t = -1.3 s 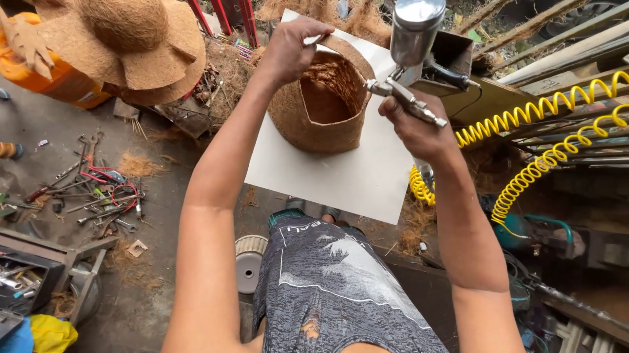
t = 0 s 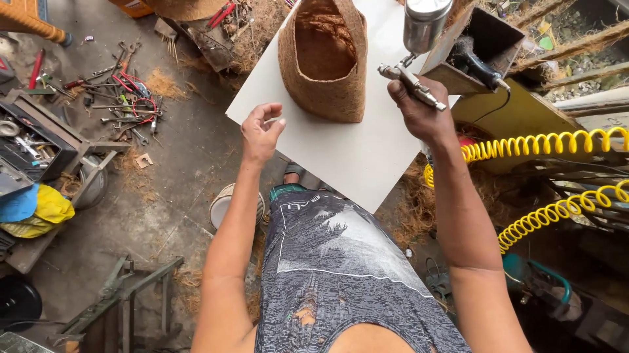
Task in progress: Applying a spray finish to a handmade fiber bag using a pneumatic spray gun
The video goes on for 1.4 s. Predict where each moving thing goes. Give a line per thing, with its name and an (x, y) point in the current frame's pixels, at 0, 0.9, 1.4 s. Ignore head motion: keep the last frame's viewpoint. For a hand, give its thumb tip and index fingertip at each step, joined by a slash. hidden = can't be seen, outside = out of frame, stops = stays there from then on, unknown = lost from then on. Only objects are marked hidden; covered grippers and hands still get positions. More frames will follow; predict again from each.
brown fiber bag: (323, 61) (337, 64) (352, 52)
silver pneumatic spray gun: (411, 69) (402, 113) (435, 126)
left hand: (284, 121)/(279, 106) (343, 85)/(338, 64) (355, 41)/(358, 31)
right hand: (387, 81)/(398, 101) (384, 124)/(386, 135) (415, 136)/(406, 134)

